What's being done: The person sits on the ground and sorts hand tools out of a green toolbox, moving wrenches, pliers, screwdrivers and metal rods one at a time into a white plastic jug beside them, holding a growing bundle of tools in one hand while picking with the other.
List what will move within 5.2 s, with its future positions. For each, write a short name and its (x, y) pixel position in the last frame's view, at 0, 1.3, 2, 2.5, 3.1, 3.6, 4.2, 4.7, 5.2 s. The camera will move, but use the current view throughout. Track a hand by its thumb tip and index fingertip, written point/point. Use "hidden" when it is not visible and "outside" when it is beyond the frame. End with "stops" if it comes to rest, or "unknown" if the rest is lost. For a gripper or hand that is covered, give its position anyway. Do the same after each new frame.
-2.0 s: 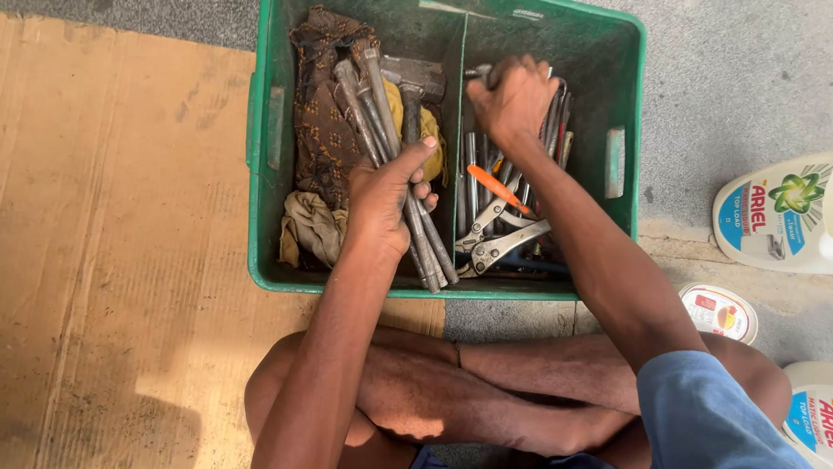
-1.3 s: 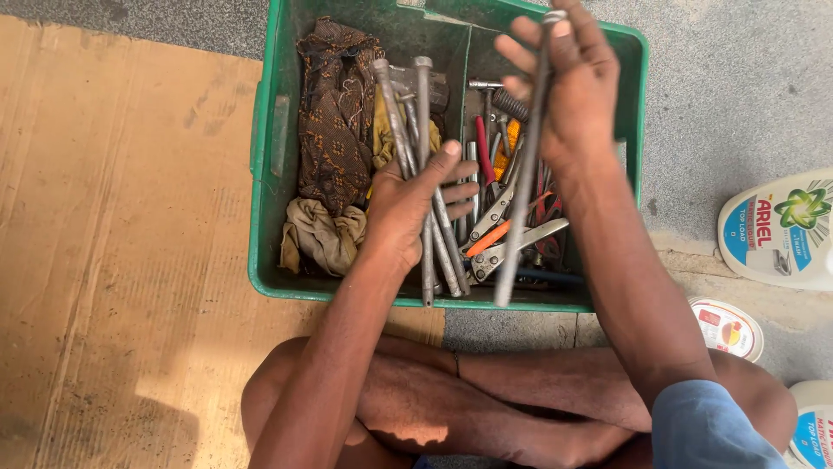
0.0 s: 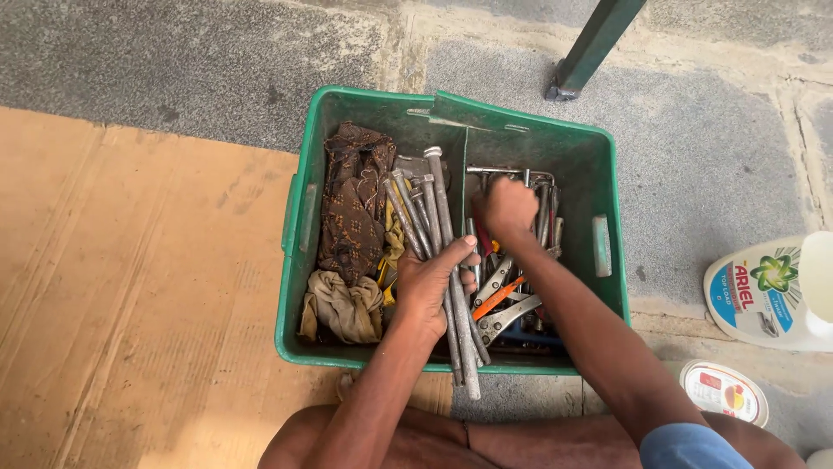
bundle of metal rods and bolts: (440, 267) (432, 263) (435, 264) (410, 275) stops
long grey steel bolt: (452, 271) (443, 270) (446, 280) (422, 292) stops
dark worn steel bolt: (541, 215) (542, 202) (454, 250) hidden hidden hidden hidden hidden hidden
left hand: (470, 241)/(462, 242) (454, 228)/(452, 234) (458, 231)/(454, 241) (430, 242)/(421, 245) stops
right hand: (477, 196)/(498, 199) (544, 113)/(531, 152) (461, 166)/(444, 160) (496, 188)/(523, 182) (494, 167)/(510, 180) (463, 182)/(481, 192) (473, 210)/(489, 208) (449, 236)/(460, 215) (453, 229)/(464, 215)

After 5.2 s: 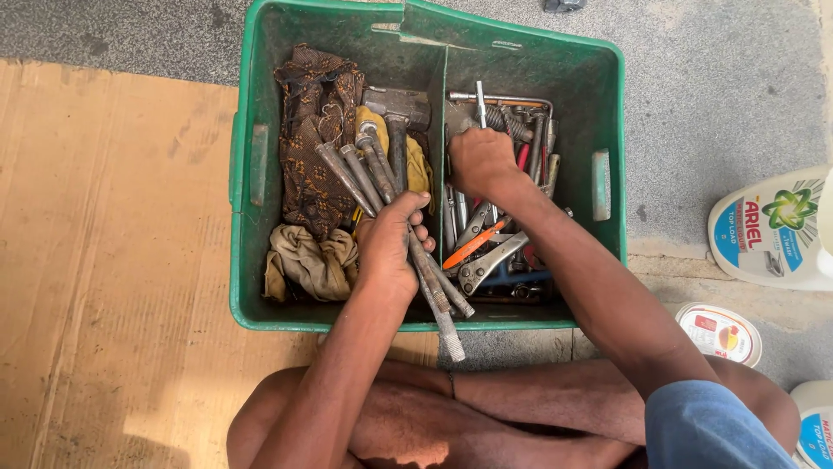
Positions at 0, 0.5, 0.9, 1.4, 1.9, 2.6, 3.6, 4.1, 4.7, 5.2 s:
bundle of metal rods and bolts: (397, 232) (397, 234) (392, 233) (401, 230) (421, 227) (404, 237) (392, 222) (424, 209) (440, 213) (424, 216)
long grey steel bolt: (411, 250) (412, 251) (407, 249) (421, 248) (446, 243) (423, 254) hidden hidden hidden hidden
shiny silver bolt: (461, 202) (456, 206) (465, 173) (532, 119) (476, 201) (432, 218) (399, 220) (428, 233) (437, 245) (416, 242)
brass-coloured tubular spanner: (552, 180) (552, 180) (552, 180) (552, 180) (552, 180) (552, 180) (546, 194) (550, 180) (461, 208) (440, 215)
left hand: (424, 196)/(412, 201) (423, 196)/(413, 200) (421, 196)/(411, 200) (426, 196)/(429, 197) (433, 184)/(445, 190) (427, 202)/(419, 211) (422, 188)/(417, 197) (469, 185)/(459, 191) (480, 195)/(475, 189) (465, 193)/(460, 193)
right hand: (454, 177)/(467, 162) (458, 175)/(465, 165) (464, 131)/(469, 121) (521, 52)/(530, 34) (400, 147)/(408, 143) (473, 155)/(473, 152) (553, 154)/(559, 130) (563, 129)/(584, 85) (527, 67)/(530, 68) (543, 138)/(549, 114)

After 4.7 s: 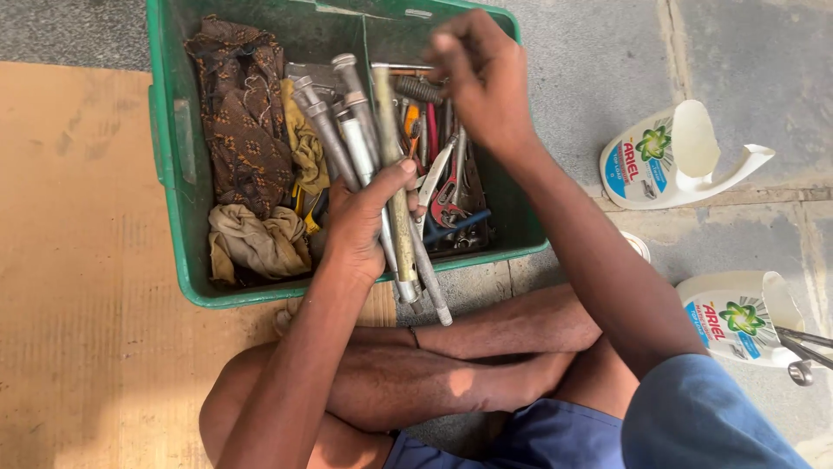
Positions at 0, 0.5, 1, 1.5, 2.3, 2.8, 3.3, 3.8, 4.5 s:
bundle of metal rods and bolts: (371, 189) (356, 193) (322, 184) (254, 133) (280, 138) (320, 147) (328, 157) (340, 155) (339, 164)
shiny silver bolt: (379, 202) (360, 200) (332, 199) (277, 167) (298, 166) (341, 175) (345, 171) (356, 183) (357, 184)
brass-coloured tubular spanner: (394, 176) (374, 184) (342, 176) (291, 140) (307, 152) (338, 142) (334, 150) (348, 149) (352, 152)
thick silver metal tube: hidden hidden hidden (473, 136) (482, 140) (466, 120) (480, 128) (432, 148) (396, 155)
left hand: (409, 168)/(403, 165) (395, 167)/(389, 169) (361, 158)/(353, 161) (329, 136)/(304, 121) (343, 136)/(324, 127) (367, 129)/(360, 125) (360, 128)/(356, 121) (362, 125)/(360, 110) (365, 131)/(341, 117)
right hand: (441, 49)/(443, 50) (457, 125)/(460, 102) (465, 132)/(469, 125) (476, 146)/(491, 130) (474, 133)/(493, 123) (448, 107)/(453, 89) (459, 120)/(451, 82) (429, 138)/(439, 79) (415, 175)/(424, 156)

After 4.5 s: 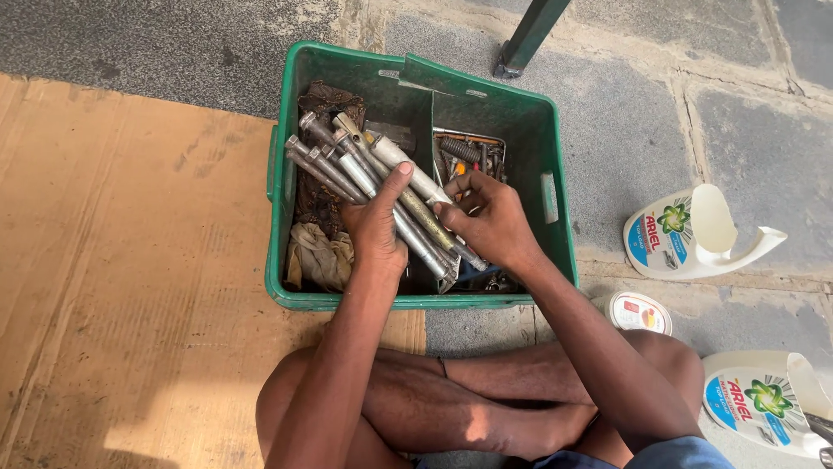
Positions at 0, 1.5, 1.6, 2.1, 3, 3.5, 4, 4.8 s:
bundle of metal rods and bolts: (380, 198) (346, 198) (351, 195) (383, 193) (738, 137) (758, 149) (716, 164) (667, 173)
shiny silver bolt: (393, 215) (329, 215) (337, 215) (384, 220) hidden hidden hidden hidden
brass-coloured tubular spanner: (397, 186) (321, 185) (329, 184) (387, 189) hidden hidden hidden hidden
thick silver metal tube: (427, 193) (371, 191) (378, 195) (423, 209) (772, 153) (773, 171) (721, 179) (666, 189)
left hand: (405, 172)/(384, 162) (320, 166)/(315, 162) (330, 167)/(325, 164) (401, 187)/(386, 172) (763, 180)/(760, 144) (794, 169)/(787, 151) (731, 187)/(730, 167) (665, 186)/(660, 170)
right hand: (442, 210)/(450, 195) (499, 179)/(507, 163) (489, 175)/(488, 158) (407, 256)/(396, 209) (698, 194)/(723, 145) (717, 176)/(725, 157) (687, 189)/(678, 175) (678, 203)/(715, 190)

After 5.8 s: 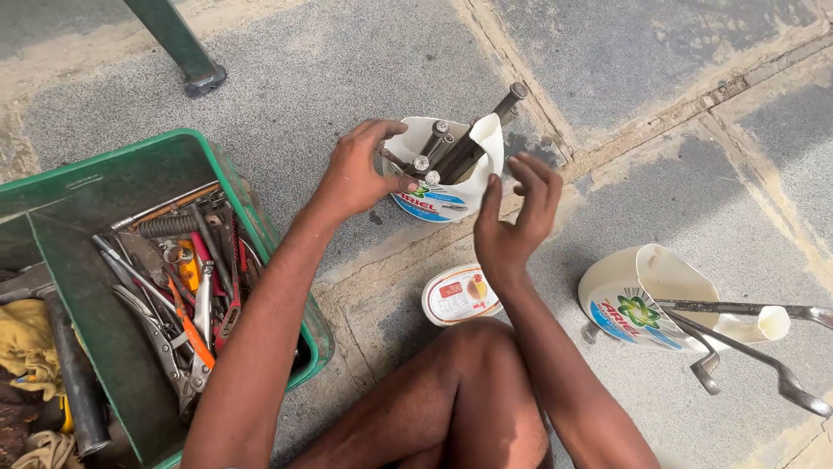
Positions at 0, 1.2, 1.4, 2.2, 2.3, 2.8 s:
bundle of metal rods and bolts: (449, 150) (458, 184) (483, 180) (464, 177) (463, 180) (466, 174)
left hand: (413, 186)/(403, 129) (287, 370)/(280, 326) (277, 444)/(241, 368) (287, 427)/(228, 360) (289, 428)/(230, 359) (293, 426)/(239, 361)
right hand: (487, 172)/(507, 153) (426, 224)/(466, 184) (407, 203)/(429, 185) (461, 158)/(464, 173) (454, 153)/(463, 169) (443, 156)/(464, 149)

